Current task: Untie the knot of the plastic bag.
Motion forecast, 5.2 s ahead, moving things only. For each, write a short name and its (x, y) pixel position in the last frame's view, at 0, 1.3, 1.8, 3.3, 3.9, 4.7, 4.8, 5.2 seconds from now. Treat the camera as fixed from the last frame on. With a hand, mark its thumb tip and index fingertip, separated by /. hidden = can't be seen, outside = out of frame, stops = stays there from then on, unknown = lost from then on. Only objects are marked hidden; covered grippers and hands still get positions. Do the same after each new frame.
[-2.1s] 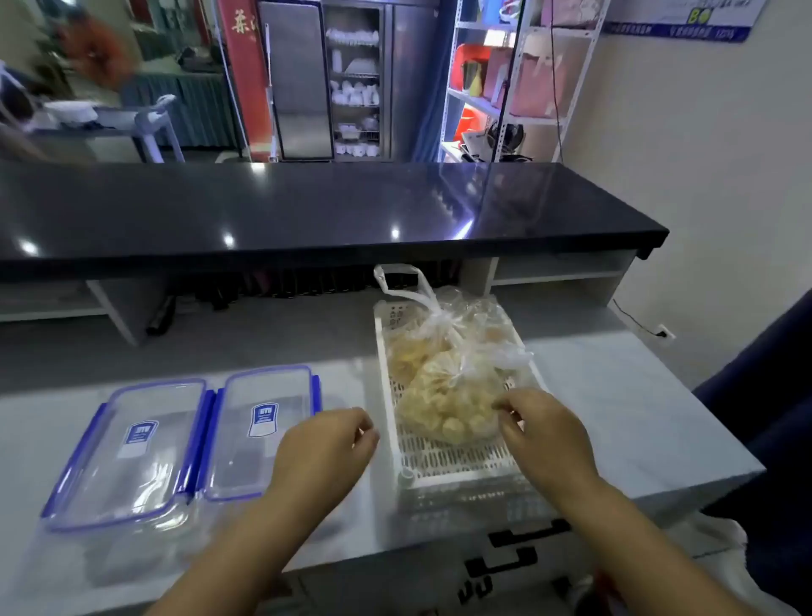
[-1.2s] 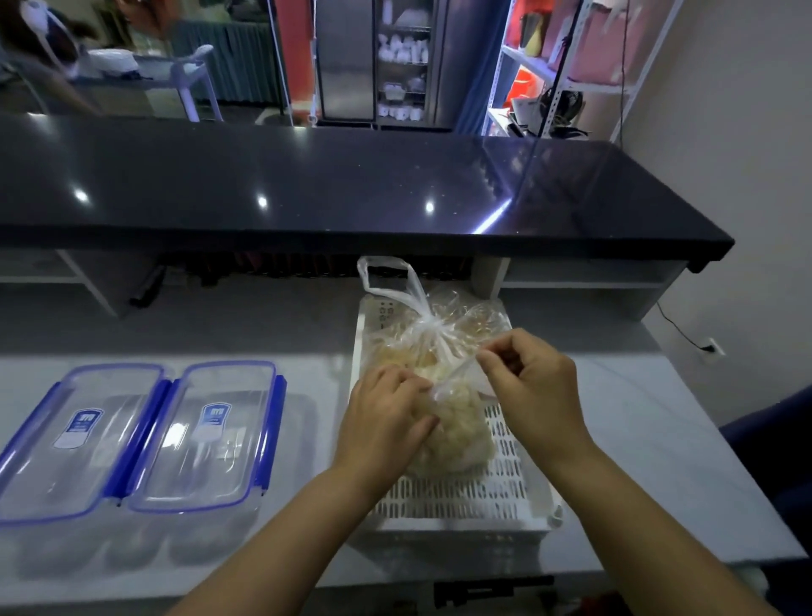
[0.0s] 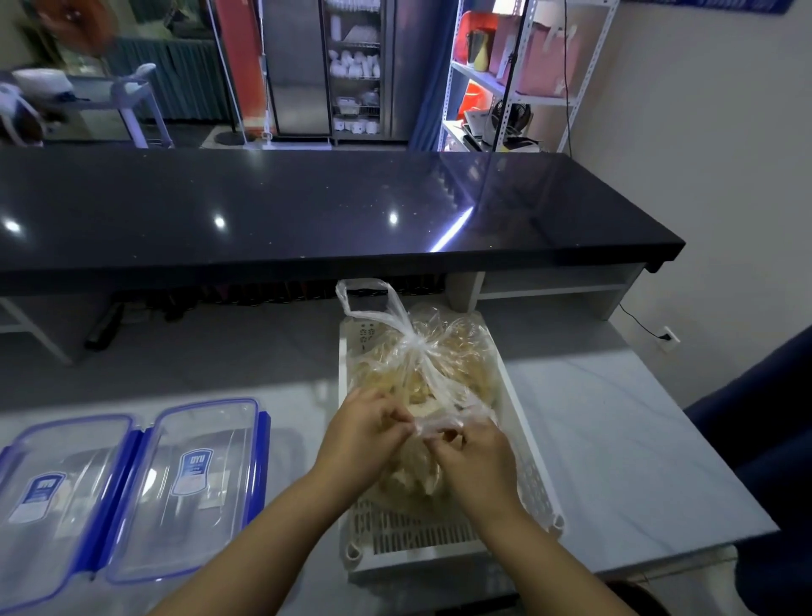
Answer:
small clear plastic bag: (419, 467) (407, 443) (412, 434) (412, 456) (413, 443) stops
white food pieces: (416, 485) (408, 461) (413, 458) (410, 471) (412, 457) stops
left hand: (412, 420)/(413, 422) (401, 366)/(398, 359) (374, 326)/(394, 298) (407, 417)/(429, 400) (396, 352)/(394, 349) (380, 340)/(375, 347) (363, 336)/(360, 342) (373, 303)/(364, 283)
right hand: (423, 428)/(424, 429) (425, 391)/(431, 364) (487, 343)/(465, 332) (423, 423)/(429, 377) (421, 348)/(428, 354) (439, 333)/(442, 336) (453, 326)/(454, 328) (459, 294)/(457, 277)

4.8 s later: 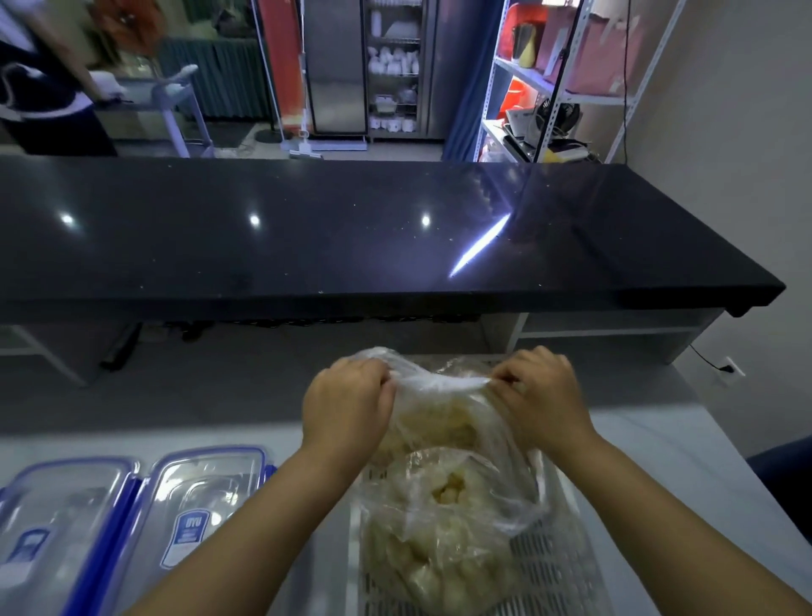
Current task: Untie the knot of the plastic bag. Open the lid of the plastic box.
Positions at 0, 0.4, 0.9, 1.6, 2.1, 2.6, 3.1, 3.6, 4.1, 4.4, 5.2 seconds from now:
handled plastic bag of yellow strips: (438, 413) (455, 416) (457, 408) (462, 405) (473, 428) (197, 483) stops
clear plastic box with blue latches: (190, 533) (190, 533) (190, 533) (190, 533) (190, 533) (190, 533) (190, 533) (191, 574) (179, 580) (198, 595) (196, 587)
clear blue-rimmed lid: (188, 527) (188, 527) (188, 527) (188, 527) (188, 527) (188, 527) (188, 527) (160, 563) (132, 576) (146, 596) (125, 594)
clear plastic box with blue latches: (48, 549) (48, 549) (48, 549) (48, 549) (48, 549) (48, 549) outside outside outside stops
clear blue-rimmed lid: (38, 541) (38, 541) (38, 541) (38, 541) (38, 541) (38, 541) outside outside outside stops
left hand: (385, 392)/(381, 402) (398, 359)/(389, 332) (387, 322)/(378, 343) (429, 321)/(446, 299) (409, 395)/(380, 405) (355, 401)/(354, 386) (95, 519)/(106, 489) (44, 545)/(57, 485) (68, 554)/(87, 506) (77, 572)/(106, 538) (82, 580)/(67, 519)
right hand: (493, 384)/(494, 387) (504, 353)/(501, 329) (512, 348)/(515, 356) (510, 329)/(512, 258) (514, 400)/(514, 393) (461, 344)/(452, 346) (273, 416)/(263, 410) (207, 539)/(228, 495) (219, 535)/(216, 558) (243, 544)/(229, 575) (210, 569)/(199, 586)

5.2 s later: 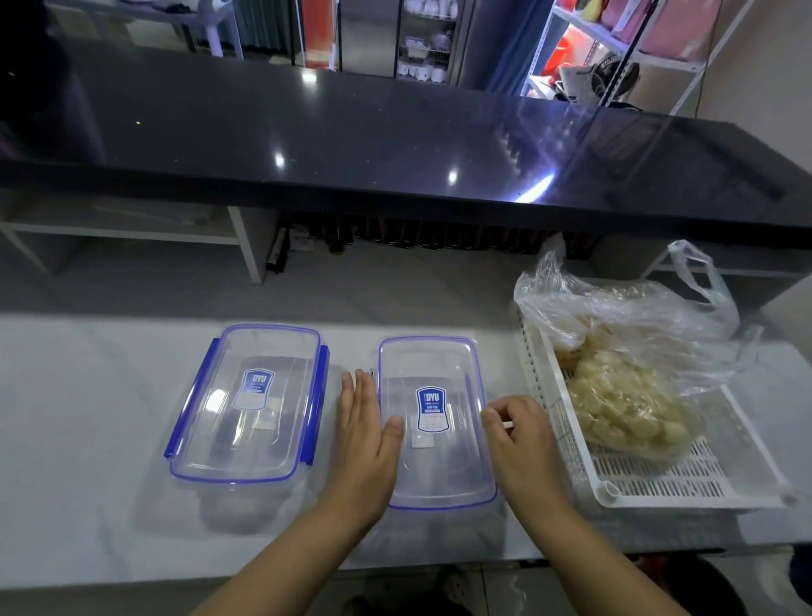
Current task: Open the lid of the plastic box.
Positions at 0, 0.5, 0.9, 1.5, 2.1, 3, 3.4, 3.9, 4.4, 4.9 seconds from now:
clear blue-rimmed lid: (433, 420) (442, 288) (385, 307) (398, 315) (407, 319) stops
clear plastic box with blue latches: (251, 419) (251, 419) (243, 414) (253, 445) (247, 455) (199, 464) (197, 461) (186, 457) (215, 452) (243, 418)
clear blue-rimmed lid: (251, 401) (251, 401) (238, 396) (240, 428) (246, 433) (209, 441) (210, 438) (206, 313) (219, 322) (251, 330)
left hand: (395, 409)/(364, 367) (374, 354)/(363, 318) (331, 352)/(312, 310) (329, 372)/(309, 333) (165, 422)/(179, 451) (82, 445)/(108, 465) (109, 441)/(141, 414) (97, 374)/(117, 351) (134, 396)/(146, 371) (148, 354)/(164, 326)
right hand: (488, 410)/(485, 420) (476, 270)/(468, 277) (414, 318)/(414, 318) (404, 330)/(402, 338) (296, 410)/(305, 410) (283, 431)/(271, 445) (252, 435)/(240, 445) (216, 291)/(200, 294) (220, 338)/(214, 341) (259, 322)/(244, 311)

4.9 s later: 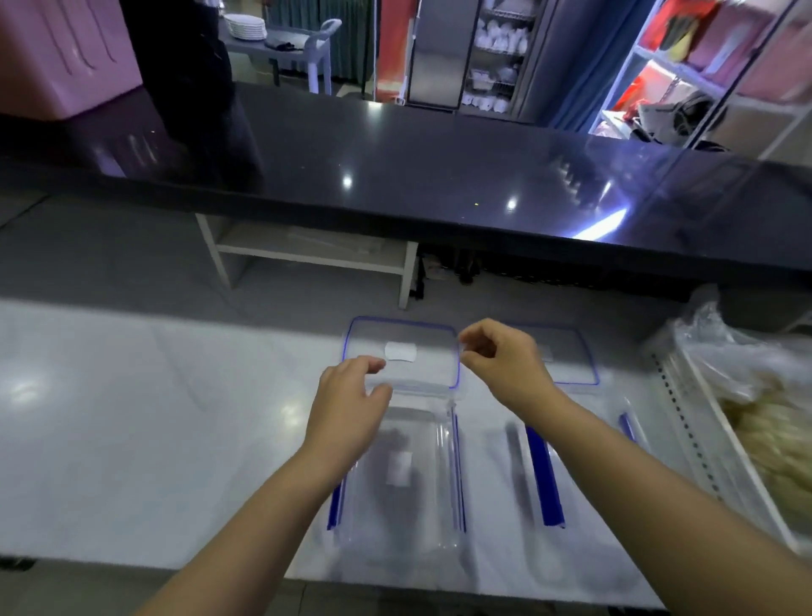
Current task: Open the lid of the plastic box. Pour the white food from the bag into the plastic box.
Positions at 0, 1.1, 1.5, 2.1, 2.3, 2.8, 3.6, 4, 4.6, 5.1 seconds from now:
small clear plastic bag: (780, 445) (780, 445) (787, 447) outside outside (783, 388) (644, 431) (623, 449) (620, 456) (605, 435)
white food pieces: (783, 452) (783, 452) (794, 469) outside outside (795, 413) (665, 448) (633, 456) (626, 461) (608, 446)
left hand: (381, 377)/(385, 352) outside outside outside outside outside (622, 386)/(633, 392) (585, 429)/(602, 434) (667, 414)/(647, 419) (620, 415)/(610, 422)
right hand: (465, 354)/(459, 344) outside outside outside outside outside (735, 397)/(743, 419) (662, 412)/(685, 423) (666, 417)/(668, 421) (738, 425)/(737, 393)

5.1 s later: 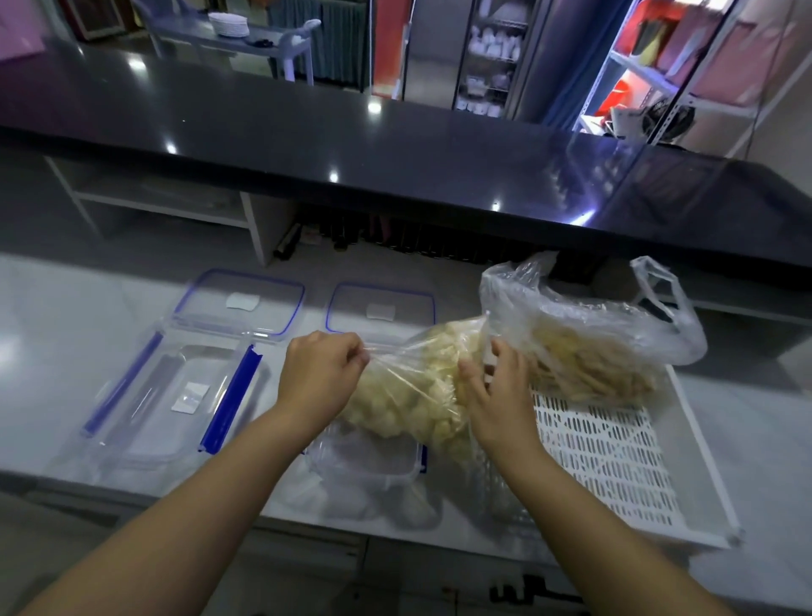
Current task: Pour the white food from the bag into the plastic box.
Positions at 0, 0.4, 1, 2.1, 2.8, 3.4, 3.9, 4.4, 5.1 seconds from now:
small clear plastic bag: (412, 387) (404, 384) (390, 356) (379, 375) (375, 375) (372, 364) (369, 355) (365, 381) (360, 385)
white food pieces: (409, 396) (401, 396) (381, 371) (358, 400) (357, 400) (353, 400) (345, 396) (344, 410) (340, 422)
left hand: (365, 346)/(360, 354) (350, 357)/(347, 363) (350, 321)/(348, 331) (343, 362)/(345, 368) (383, 311)/(386, 314) (350, 294)/(353, 298) (360, 294)/(361, 292) (377, 330)/(387, 343) (351, 364)/(359, 372)
right hand: (463, 358)/(488, 334) (417, 355)/(460, 320) (433, 325)/(434, 300) (416, 330)/(422, 326) (424, 338)/(420, 324) (418, 350)/(426, 365) (416, 313)/(423, 318) (385, 335)/(375, 308) (344, 401)/(380, 350)

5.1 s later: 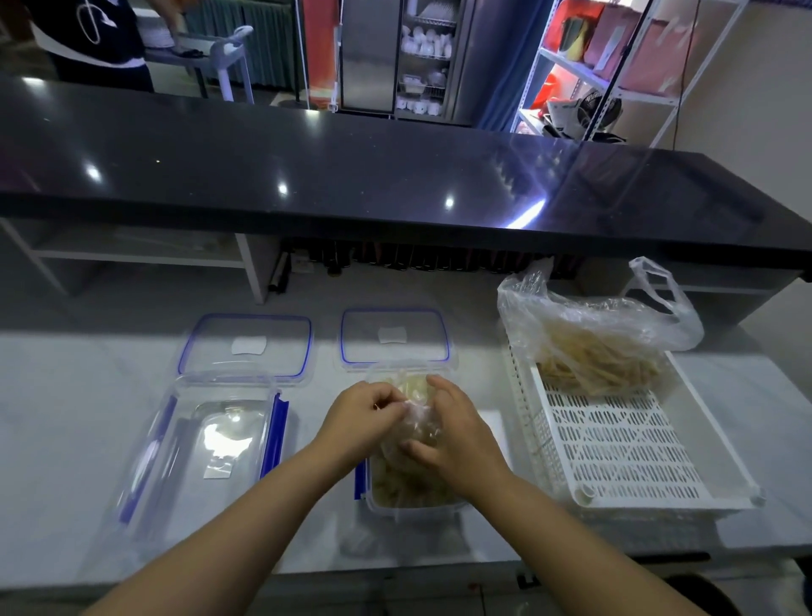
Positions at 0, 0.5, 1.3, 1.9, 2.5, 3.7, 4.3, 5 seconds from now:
small clear plastic bag: (411, 419) (394, 417) (396, 423) (415, 397) (415, 385) (387, 412) (393, 420) (464, 382)
clear plastic box with blue latches: (411, 460) (407, 453) (411, 447) (414, 445) (410, 441) (405, 440) (407, 438) (411, 435)
white food pieces: (409, 464) (398, 448) (401, 441) stops
left hand: (401, 401)/(412, 408) (367, 369)/(379, 365) (368, 369)/(383, 368) (369, 349)/(382, 335) (356, 353)/(372, 343) (373, 415)/(367, 367) (370, 418)/(367, 369) (358, 368)/(362, 343)
right hand: (400, 439)/(422, 380) (396, 433)/(399, 401) (404, 428)/(399, 389) (432, 357)/(413, 364) (417, 383)/(419, 365) (390, 419)/(371, 397) (403, 429)/(383, 399) (483, 352)/(465, 350)

